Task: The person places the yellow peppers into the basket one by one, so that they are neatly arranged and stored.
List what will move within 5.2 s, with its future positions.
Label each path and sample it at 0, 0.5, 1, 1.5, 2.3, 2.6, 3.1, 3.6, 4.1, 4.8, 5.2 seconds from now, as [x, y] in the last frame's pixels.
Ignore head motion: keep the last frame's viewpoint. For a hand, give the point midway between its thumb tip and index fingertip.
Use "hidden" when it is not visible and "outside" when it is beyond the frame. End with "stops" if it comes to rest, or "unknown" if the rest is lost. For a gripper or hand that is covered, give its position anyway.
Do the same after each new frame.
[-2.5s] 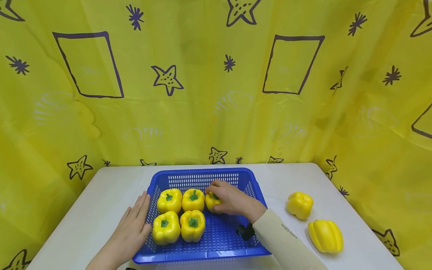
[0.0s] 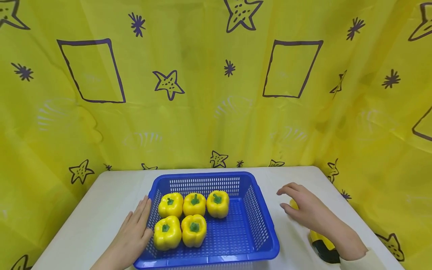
yellow bell pepper: [321, 239] [321, 239] [321, 239] [328, 242] [324, 240] [323, 236] [324, 241] [320, 238] [308, 228] [293, 210] [282, 202]
right hand: [282, 202] [299, 218] [315, 226] [323, 230] [323, 229] [324, 230] [320, 231] [317, 229] [307, 219] [293, 201] [285, 193]

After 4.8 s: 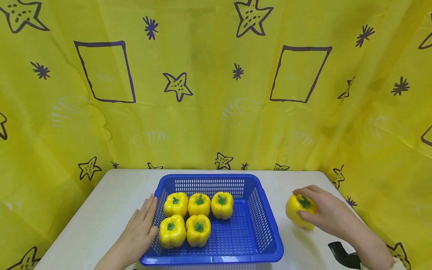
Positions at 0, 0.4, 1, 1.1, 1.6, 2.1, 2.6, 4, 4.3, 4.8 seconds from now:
yellow bell pepper: [301, 210] [292, 202] [277, 199] [275, 199] [262, 203] [250, 209] [236, 216] [224, 230] stops
right hand: [298, 205] [290, 196] [276, 194] [273, 195] [261, 200] [248, 207] [234, 214] [226, 229] stops

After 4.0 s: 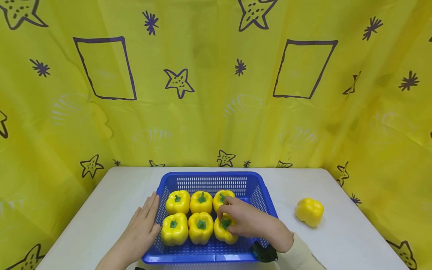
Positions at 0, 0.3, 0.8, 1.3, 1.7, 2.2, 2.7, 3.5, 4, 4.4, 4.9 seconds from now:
right hand: [228, 228] [229, 227] [228, 227] [225, 222] [232, 217] [244, 213] [258, 209] [282, 205] [293, 205] [300, 208] [303, 212]

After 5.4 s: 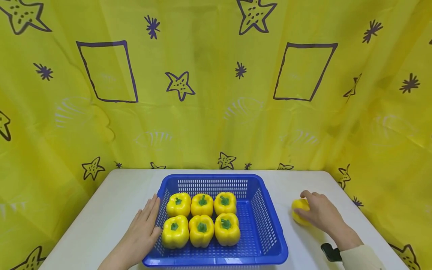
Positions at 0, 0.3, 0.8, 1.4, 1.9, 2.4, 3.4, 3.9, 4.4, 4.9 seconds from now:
yellow bell pepper: [303, 211] [303, 212] [306, 216] [302, 209] [306, 211] [306, 214] [302, 205] [297, 198] [291, 194] [276, 192]
right hand: [302, 206] [302, 205] [302, 211] [306, 211] [307, 207] [303, 208] [298, 201] [293, 194] [285, 191] [270, 191]

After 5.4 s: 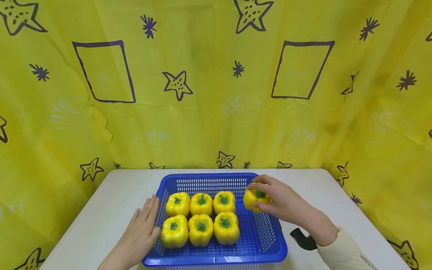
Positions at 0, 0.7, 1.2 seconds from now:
yellow bell pepper: [257, 200] [250, 214] hidden
right hand: [254, 199] [247, 214] unknown

